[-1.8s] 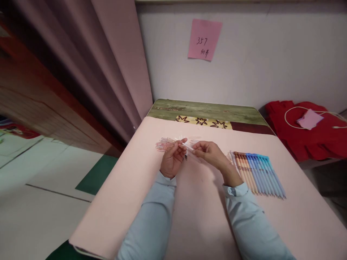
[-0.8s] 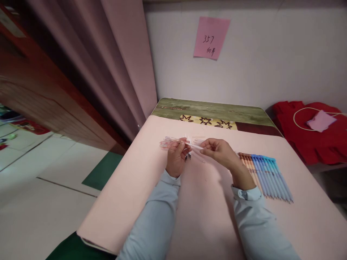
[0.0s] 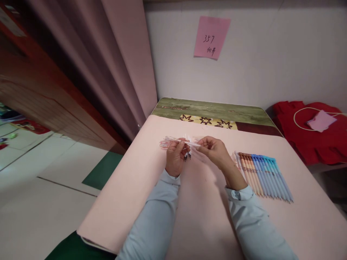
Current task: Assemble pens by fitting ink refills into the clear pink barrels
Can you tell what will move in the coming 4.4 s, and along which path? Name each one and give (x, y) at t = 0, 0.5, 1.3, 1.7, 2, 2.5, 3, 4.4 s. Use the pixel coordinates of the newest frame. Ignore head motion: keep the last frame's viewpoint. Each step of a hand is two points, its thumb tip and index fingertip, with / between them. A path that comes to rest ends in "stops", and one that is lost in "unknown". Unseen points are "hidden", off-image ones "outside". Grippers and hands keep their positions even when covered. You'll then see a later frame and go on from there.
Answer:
translucent pink pen tip section: (195, 145) (195, 145) (194, 145) (194, 146) (194, 146) (193, 148) (192, 151) (194, 153)
left hand: (184, 141)/(183, 140) (185, 141)/(184, 140) (184, 141)/(184, 140) (184, 141)/(184, 140) (184, 142)/(184, 140) (186, 142)/(186, 141) (188, 143)/(175, 132) (186, 143)/(177, 134)
right hand: (196, 147)/(199, 146) (199, 139)/(199, 153) (194, 144)/(198, 152) (193, 146)/(197, 151) (192, 147)/(196, 147) (192, 147)/(197, 152) (191, 153)/(195, 157) (193, 148)/(198, 159)

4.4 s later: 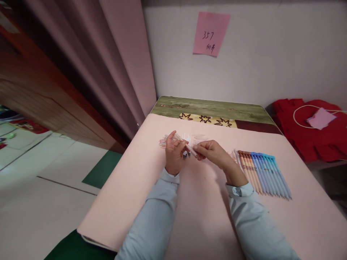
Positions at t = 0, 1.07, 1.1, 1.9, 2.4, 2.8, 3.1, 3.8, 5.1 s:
right hand: (193, 147)/(198, 158) (192, 148)/(197, 157) (192, 148)/(197, 157) (193, 149)/(194, 156) (192, 148)/(195, 158) (191, 151)/(196, 159) (192, 151)/(195, 159) (191, 155)/(193, 156) (192, 149)/(195, 153)

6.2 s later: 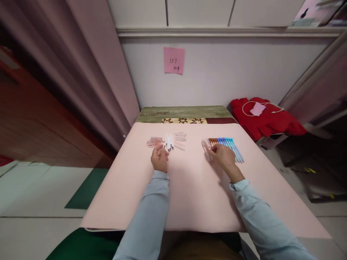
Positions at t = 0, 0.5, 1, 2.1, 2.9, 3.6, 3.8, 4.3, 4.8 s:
left hand: (165, 147)/(163, 146) (158, 148)/(157, 147) (146, 144)/(143, 141) (159, 140)/(160, 138) (170, 142)/(167, 141) (171, 139)/(170, 136) (171, 138)/(171, 138) (172, 139)/(170, 138) (173, 140)/(171, 138)
right hand: (213, 151)/(213, 152) (195, 140)/(198, 144) (178, 135)/(180, 138) (185, 144)/(184, 145) (183, 144)/(183, 145) (171, 135)/(174, 145) stops

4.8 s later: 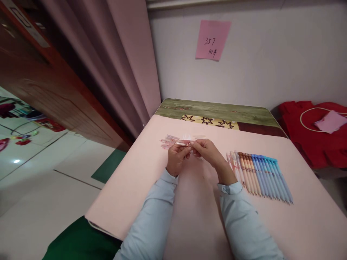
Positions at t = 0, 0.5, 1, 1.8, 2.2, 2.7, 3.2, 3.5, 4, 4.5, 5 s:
clear pink pen barrel: (184, 143) (186, 142) (187, 140) (183, 140) (181, 146) (163, 141) (164, 141) (168, 141) (175, 143) (171, 144) (171, 144)
left hand: (193, 148)/(190, 144) (193, 147)/(191, 142) (192, 146)/(187, 142) (188, 144)/(181, 139) (190, 146)/(188, 144) (169, 138)/(170, 139) (170, 138)/(172, 141) (176, 140)/(176, 142) (185, 143)/(183, 143) (174, 140)/(175, 140) (172, 140)/(174, 140)
right hand: (190, 142)/(193, 152) (191, 141)/(193, 152) (190, 144)/(190, 154) (187, 149)/(189, 150) (189, 143)/(191, 149) (200, 144)/(200, 146) (188, 153)/(192, 153) (189, 153)/(192, 154) (195, 150)/(195, 150) stops

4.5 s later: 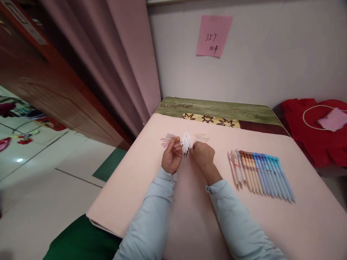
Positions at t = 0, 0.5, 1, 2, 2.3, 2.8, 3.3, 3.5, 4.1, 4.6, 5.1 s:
white ink refill: (190, 142) (190, 141) (189, 141) (189, 141) (189, 139) (184, 138) (174, 136) (175, 136) (175, 137) (176, 138) (178, 138)
left hand: (175, 138)/(176, 139) (173, 139)/(174, 138) (172, 138)/(173, 139) (177, 137)/(178, 138) (176, 136)/(179, 138) (182, 138)/(184, 139) (167, 136)/(170, 136) (168, 136)/(172, 136) (169, 134)/(172, 137) (170, 135)/(173, 137) (173, 135)/(176, 138)
right hand: (194, 148)/(196, 149) (193, 149)/(195, 148) (193, 149)/(195, 149) (193, 149)/(194, 150) (195, 146)/(195, 151) (192, 147)/(193, 152) (198, 152)/(204, 153) (200, 158)/(201, 155) (192, 152)/(194, 152) stops

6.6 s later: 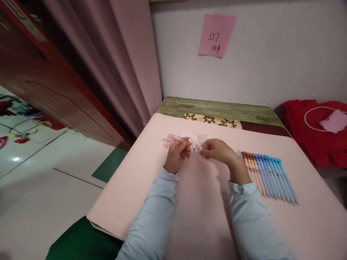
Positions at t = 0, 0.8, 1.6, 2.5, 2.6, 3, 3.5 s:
clear pink pen barrel: (178, 140) (176, 140) (177, 139) (176, 138) (176, 138) (176, 139) (169, 139)
translucent pink pen tip section: (199, 146) (194, 151) (195, 147) (195, 145) (194, 145) (194, 144) (200, 147)
left hand: (188, 141)/(189, 140) (186, 140)/(185, 139) (187, 142)/(187, 140) (187, 142)/(184, 134) (186, 141)/(183, 137) (185, 140)/(182, 139) (173, 137)/(173, 138)
right hand: (202, 154)/(204, 154) (197, 157)/(197, 156) (192, 149)/(197, 148) (195, 141)/(200, 152) (193, 142)/(196, 147) (195, 143)/(195, 146) (205, 148)/(204, 148)

